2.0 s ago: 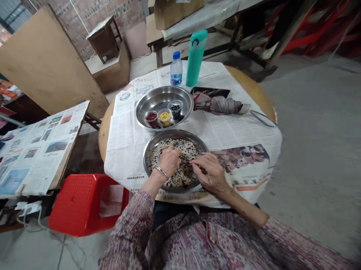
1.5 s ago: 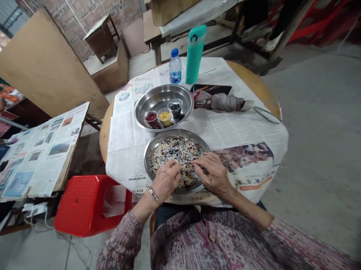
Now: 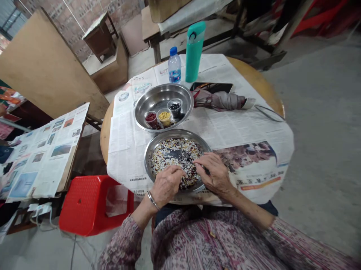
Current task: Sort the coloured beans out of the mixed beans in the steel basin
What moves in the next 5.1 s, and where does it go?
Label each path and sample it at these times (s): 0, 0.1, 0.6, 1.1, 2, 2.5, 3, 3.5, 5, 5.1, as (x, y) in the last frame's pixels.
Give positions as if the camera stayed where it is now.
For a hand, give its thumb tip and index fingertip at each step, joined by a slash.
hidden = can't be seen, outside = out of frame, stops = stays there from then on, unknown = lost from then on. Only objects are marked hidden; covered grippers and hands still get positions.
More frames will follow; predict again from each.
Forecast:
left hand: (179, 175)/(188, 175) (182, 169)/(186, 162) (172, 163)/(177, 165) (173, 170)/(176, 164) (191, 162)/(195, 157) (176, 173)/(178, 173) (177, 158)/(182, 155) (198, 162)/(191, 143) (192, 175)/(195, 165) (185, 164)/(190, 164)

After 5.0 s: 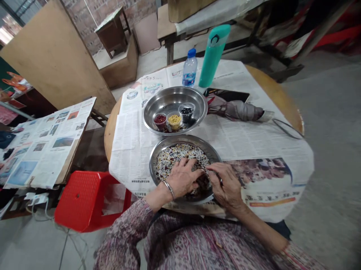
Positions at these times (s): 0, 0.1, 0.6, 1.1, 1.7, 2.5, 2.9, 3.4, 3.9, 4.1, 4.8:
left hand: (198, 184)/(203, 174) (192, 171)/(197, 171) (187, 180)/(181, 159) (172, 168)/(180, 165) (163, 178)/(168, 178) (161, 178)/(164, 175) stops
right hand: (210, 174)/(204, 169) (210, 174)/(204, 169) (210, 174)/(204, 169) (202, 172)/(197, 166) (187, 191)/(179, 181) (169, 191)/(165, 186) (179, 156)/(178, 155) (173, 170)/(167, 167) (183, 184)/(178, 187) (179, 158)/(176, 155) (190, 182)/(188, 186)

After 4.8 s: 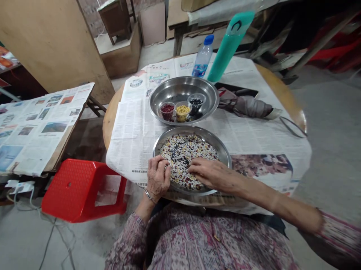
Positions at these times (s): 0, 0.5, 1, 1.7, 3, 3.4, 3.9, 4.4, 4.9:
right hand: (194, 173)/(191, 176) (187, 156)/(182, 149) (182, 169)/(177, 173) (168, 150)/(168, 138) (178, 171)/(176, 173) (186, 151)/(183, 147) (191, 174)/(187, 178) (182, 158)/(177, 159) (174, 177)/(170, 178)

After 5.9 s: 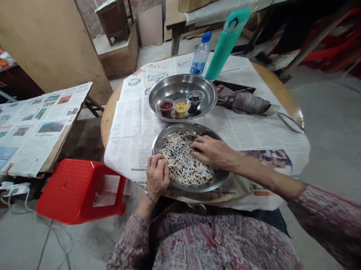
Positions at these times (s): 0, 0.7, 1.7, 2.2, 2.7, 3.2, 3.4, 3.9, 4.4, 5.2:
left hand: (165, 164)/(169, 166) (166, 164)/(170, 165) (166, 164)/(170, 163) (166, 164)/(170, 164) (167, 165)/(170, 164) (167, 164)/(170, 164) (167, 165)/(170, 164) (174, 165)/(176, 160) (179, 161)/(179, 150) (189, 172)/(201, 163)
right hand: (191, 152)/(188, 151) (191, 162)/(181, 162) (192, 153)/(188, 155) (179, 157)/(176, 160) (186, 175)/(179, 179) (176, 158)/(175, 152) (178, 160)/(176, 164) (205, 160)/(196, 159) (190, 153)/(183, 148) (208, 163)/(195, 162)

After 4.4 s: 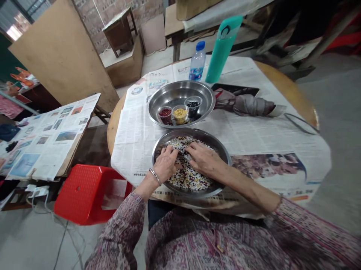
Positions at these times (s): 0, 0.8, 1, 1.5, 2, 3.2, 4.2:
left hand: (181, 166)/(180, 155) (188, 178)/(200, 169) (187, 180)/(194, 181) (188, 165)/(193, 160) (187, 157)/(190, 156) (186, 165)/(187, 156) (180, 144)/(182, 144)
right hand: (191, 158)/(185, 154) (208, 169)/(195, 168) (206, 163)/(198, 163) (205, 161)/(199, 161) (206, 161)/(200, 160) (208, 161)/(201, 159) (211, 163)/(207, 162)

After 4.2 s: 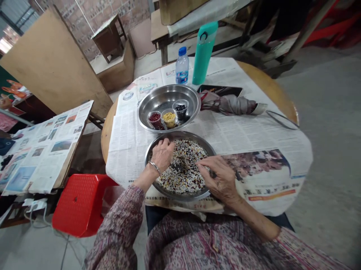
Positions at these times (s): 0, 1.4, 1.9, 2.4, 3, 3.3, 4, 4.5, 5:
left hand: (172, 148)/(173, 148) (182, 173)/(188, 168) (206, 167)/(202, 149) (181, 176)/(183, 177) (184, 181)/(186, 181) (183, 169)/(181, 163) (164, 167)/(169, 166) (184, 168)/(188, 167) (163, 163)/(169, 161)
right hand: (200, 166)/(196, 166) (203, 166)/(201, 172) (214, 165)/(204, 169) (213, 165)/(205, 171) (211, 165)/(204, 171) stops

